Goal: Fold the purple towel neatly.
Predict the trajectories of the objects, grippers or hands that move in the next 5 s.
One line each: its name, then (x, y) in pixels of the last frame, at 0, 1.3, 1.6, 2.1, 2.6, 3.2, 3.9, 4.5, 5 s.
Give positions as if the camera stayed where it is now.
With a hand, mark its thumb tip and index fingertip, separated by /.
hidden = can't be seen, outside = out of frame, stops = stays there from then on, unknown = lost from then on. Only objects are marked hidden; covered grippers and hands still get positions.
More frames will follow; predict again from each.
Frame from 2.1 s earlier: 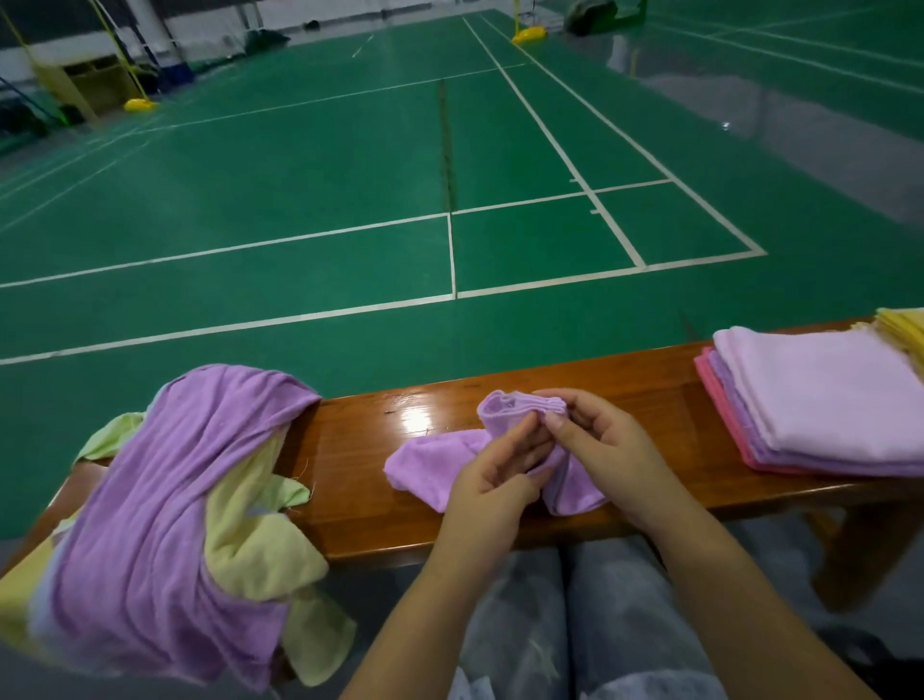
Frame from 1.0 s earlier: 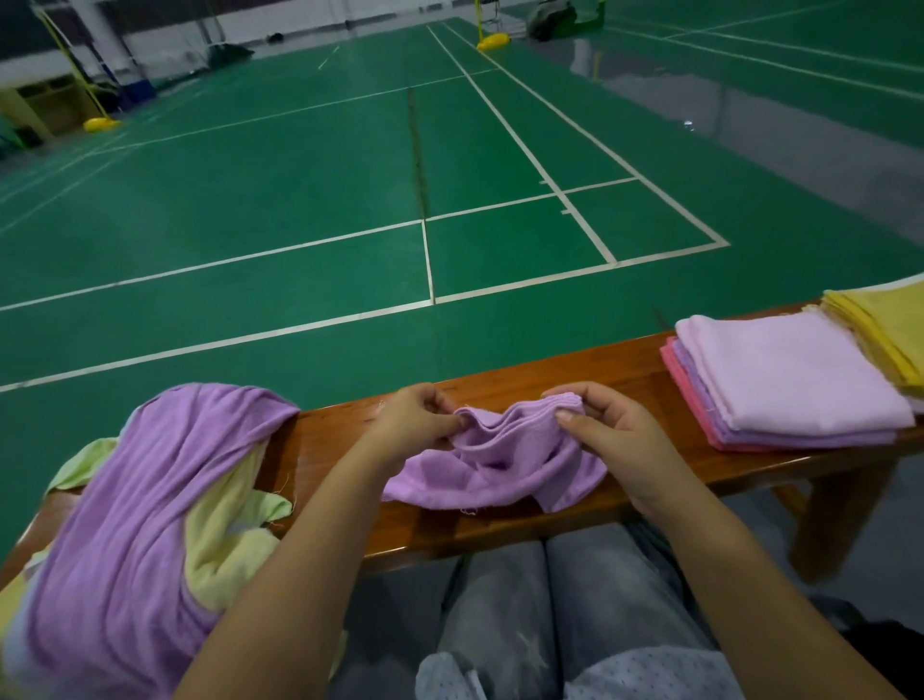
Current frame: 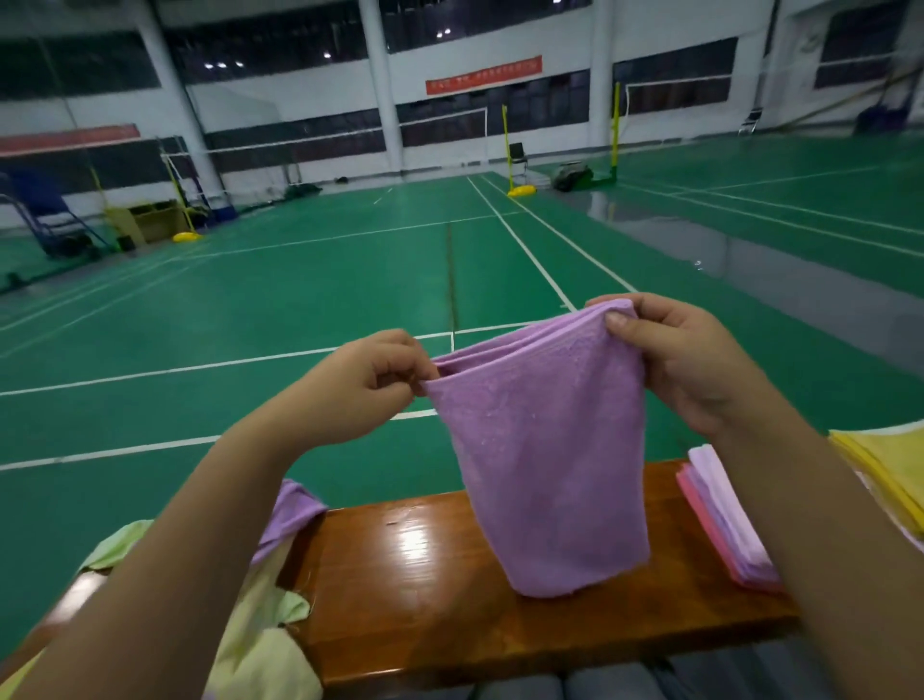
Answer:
small purple towel: (549, 450) (513, 414) (535, 566) (537, 582) (533, 569) (534, 557) (536, 562) (539, 579) (539, 578)
left hand: (420, 388)/(445, 388) (428, 344)/(410, 338) (455, 572)/(444, 546) (465, 544)/(463, 543) (473, 508)/(472, 513) (462, 557)/(455, 564) (474, 592)/(473, 598) (461, 581)/(444, 581) (491, 560)/(477, 573)
right hand: (599, 321)/(583, 311) (584, 320)/(572, 314) (592, 531)/(584, 518) (594, 534)/(581, 528) (577, 507)/(580, 505) (600, 541)/(614, 535) (599, 611)/(607, 603) (615, 588)/(625, 571) (584, 566)/(597, 576)

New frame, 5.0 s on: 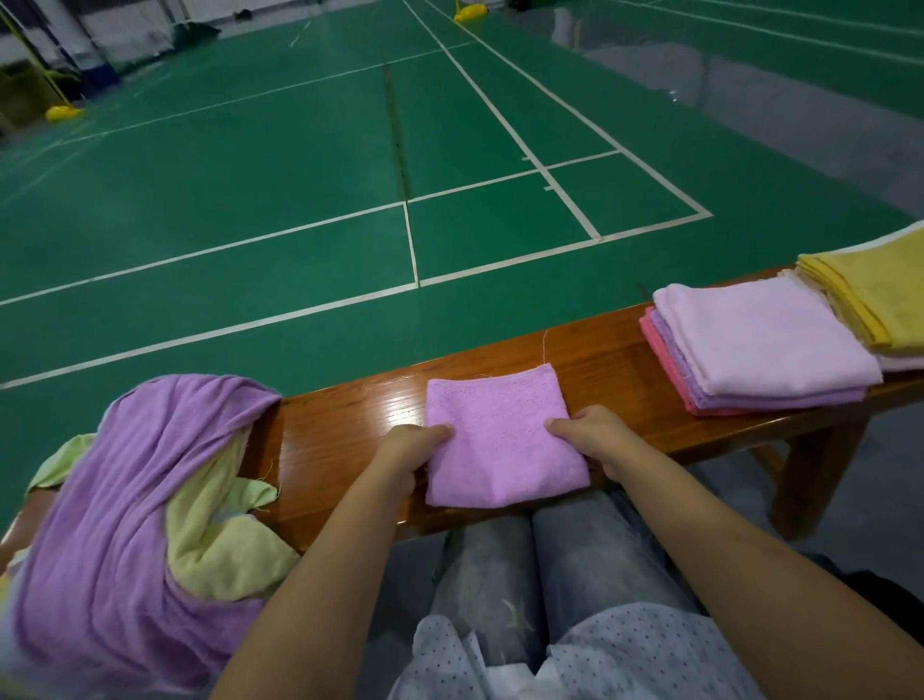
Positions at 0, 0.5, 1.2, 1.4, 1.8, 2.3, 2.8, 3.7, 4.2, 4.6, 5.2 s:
small purple towel: (501, 437) (545, 419) (788, 287) (771, 339) (758, 326) stops
purple towel with white tag: (127, 512) (127, 512) (127, 512) (127, 512) (127, 512) (127, 512) (142, 503) (251, 470) (424, 360) (470, 369) (494, 406)
left hand: (454, 427)/(442, 440) (491, 405)/(482, 409) (702, 290)/(704, 289) (706, 339)/(693, 332) (613, 363)/(610, 357) (228, 512)/(226, 509) (119, 561)/(112, 576) (249, 291)/(233, 293) (255, 205)/(250, 213) (318, 273)/(317, 285) (453, 506)/(433, 475)
right hand: (546, 420)/(560, 426) (592, 369)/(591, 374) (865, 236)/(864, 250) (835, 311)/(851, 306) (678, 320)/(678, 297) (377, 480)/(376, 467) (338, 491)/(335, 484) (289, 350)/(276, 318) (501, 285)/(529, 287) (513, 263)/(523, 260) (608, 408)/(610, 382)

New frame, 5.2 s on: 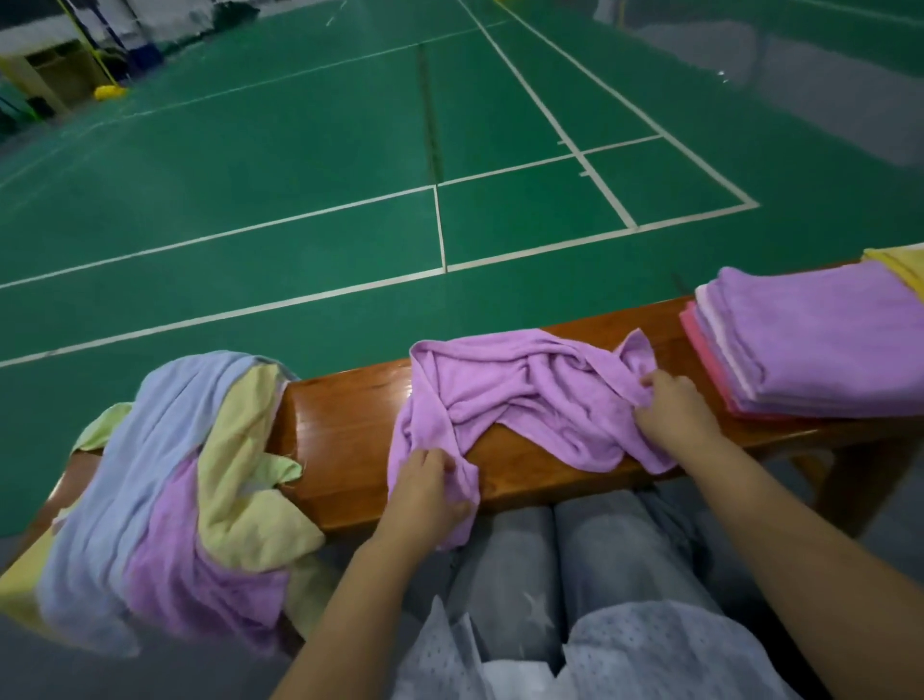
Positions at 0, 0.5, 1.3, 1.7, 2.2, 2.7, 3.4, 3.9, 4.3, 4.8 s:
purple towel with white tag: (520, 397) (506, 393) (497, 397) (500, 397) (505, 420) (500, 424) (471, 444) (476, 451) (481, 447) (482, 362)
left hand: (476, 496)/(456, 464) (446, 436)/(451, 430) (513, 433)/(508, 428) (511, 437)/(517, 417) (469, 359)/(480, 352) (442, 365)/(438, 361) (322, 406)/(324, 397) (377, 446)/(365, 448) (362, 448)/(357, 447) (230, 253)/(225, 247)
right hand: (642, 406)/(645, 379) (602, 358)/(594, 355) (512, 414)/(514, 412) (511, 424)/(510, 401) (550, 427)/(552, 412) (561, 430)/(565, 419) (567, 386)/(558, 379) (557, 415)/(558, 413) (576, 404)/(575, 401) (622, 195)/(615, 185)

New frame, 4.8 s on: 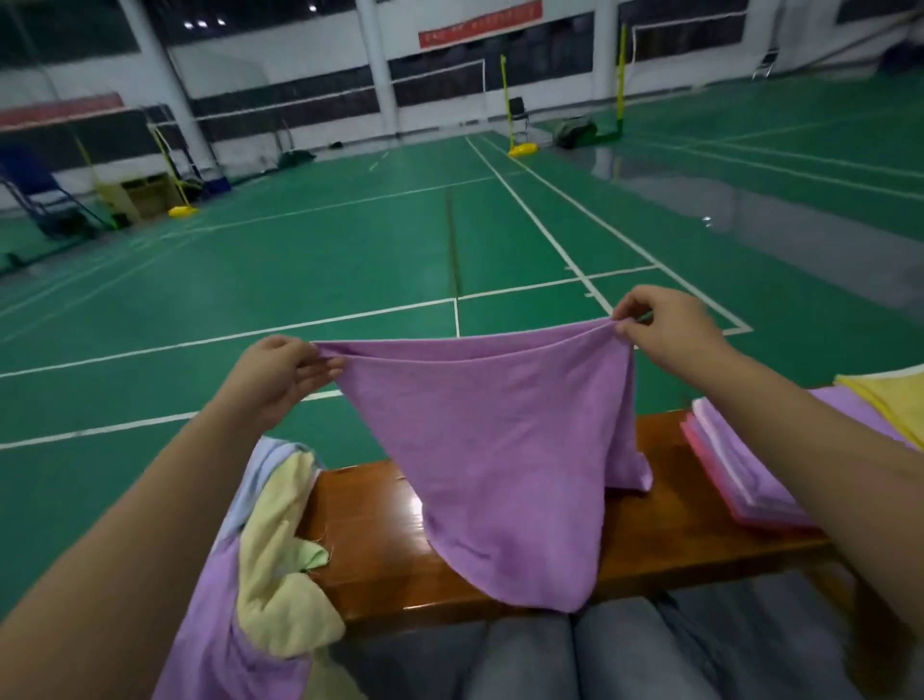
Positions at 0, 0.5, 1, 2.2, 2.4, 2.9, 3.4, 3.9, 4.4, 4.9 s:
purple towel with white tag: (505, 455) (509, 354) (523, 399) (488, 374) (494, 385) (490, 428) (501, 403) (512, 546) (512, 532) (502, 518)
left hand: (312, 354)/(312, 350) (322, 303)/(328, 290) (353, 306)/(377, 335) (309, 291)/(328, 305) (301, 295)/(327, 309) (310, 303)/(326, 320) (318, 390)/(348, 403) (354, 574)/(362, 603) (360, 495)/(376, 511) (367, 469)/(377, 475)
right hand: (619, 325)/(613, 318) (657, 205)/(646, 199) (675, 199)/(660, 197) (654, 227)/(640, 222) (655, 242)/(644, 231) (635, 273)/(626, 263) (690, 358)/(666, 340) (712, 589)/(672, 553) (635, 482)/(632, 475) (592, 434)/(584, 432)

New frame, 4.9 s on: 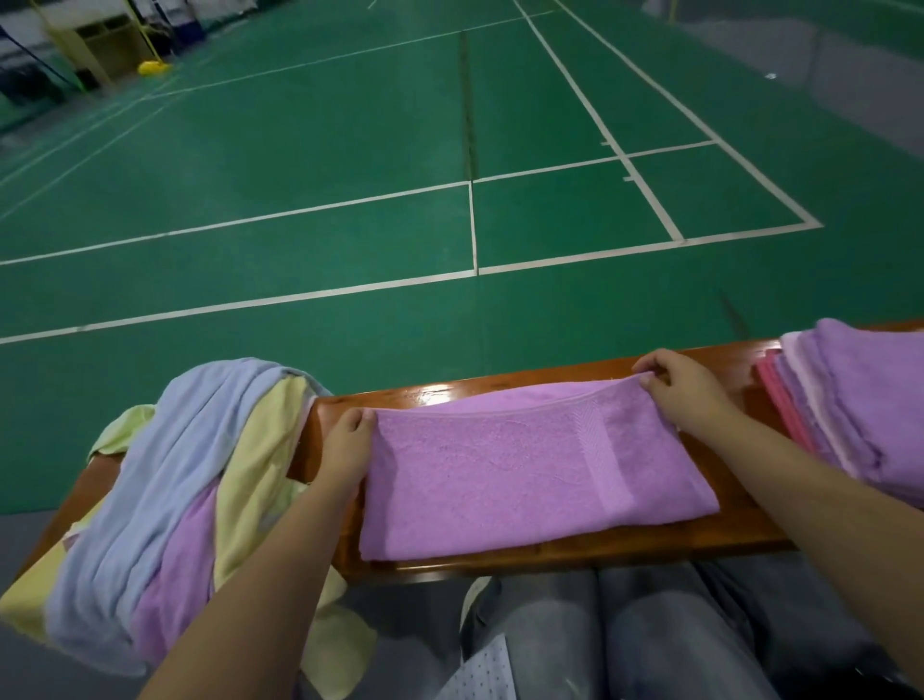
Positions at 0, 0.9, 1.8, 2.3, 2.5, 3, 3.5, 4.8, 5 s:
purple towel with white tag: (527, 469) (529, 455) (504, 467) (536, 455) (546, 465) (571, 471) (559, 456) (555, 502) (556, 507)
left hand: (367, 407)/(380, 412) (390, 417)/(365, 434) (364, 421)/(351, 414) (435, 356)/(425, 348) (511, 363)/(505, 362) (574, 376)/(581, 365) (521, 498)/(469, 470) (486, 518)/(480, 532) (504, 523)/(497, 534)
right hand: (645, 375)/(635, 371) (394, 521)/(400, 483) (367, 566)/(345, 541) (476, 480)/(499, 431) (577, 476)/(570, 475) (629, 473)/(627, 472) (653, 475)/(662, 496) (611, 526)/(615, 531) (614, 538)/(613, 533)

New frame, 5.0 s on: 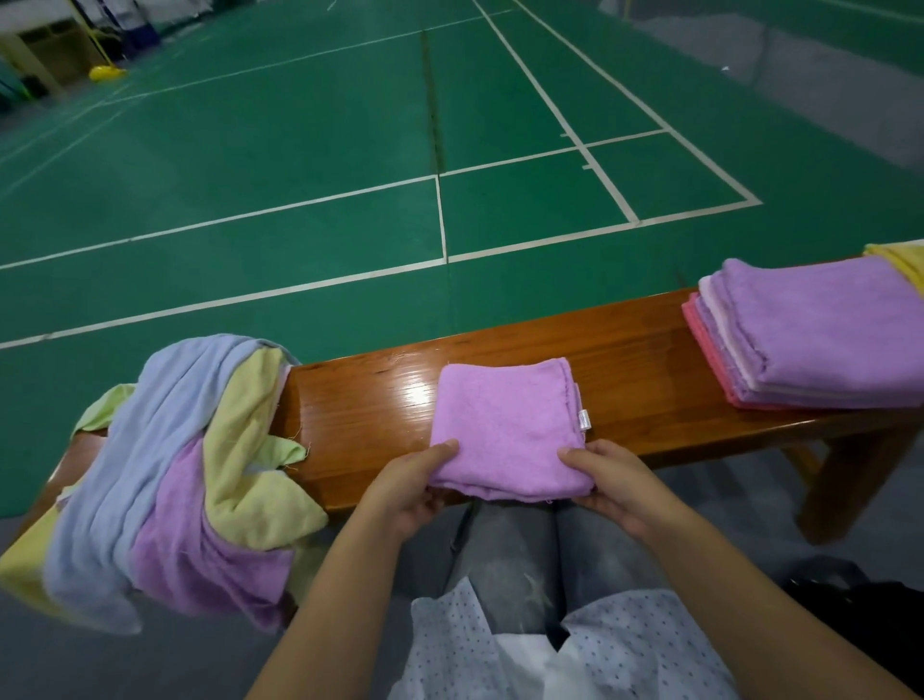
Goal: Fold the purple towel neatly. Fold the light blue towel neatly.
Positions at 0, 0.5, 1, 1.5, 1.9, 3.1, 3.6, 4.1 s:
purple towel with white tag: (508, 430) (576, 392) (841, 272) (841, 321) (837, 314) hidden hidden hidden
light blue towel: (137, 462) (137, 462) (137, 462) (137, 462) (137, 462) (137, 462) (100, 446) (90, 379)
left hand: (462, 444)/(459, 459) (488, 351)/(504, 361) (745, 241)/(740, 253) (798, 337)/(770, 349) (794, 321)/(756, 322) (217, 487)/(222, 484) (121, 498)/(118, 512) (116, 284)/(109, 296)
right hand: (557, 450)/(558, 449) (652, 360)/(635, 353) outside outside (908, 310)/outside (371, 448)/(373, 434) (325, 464)/(324, 454) (308, 379)/(312, 332)

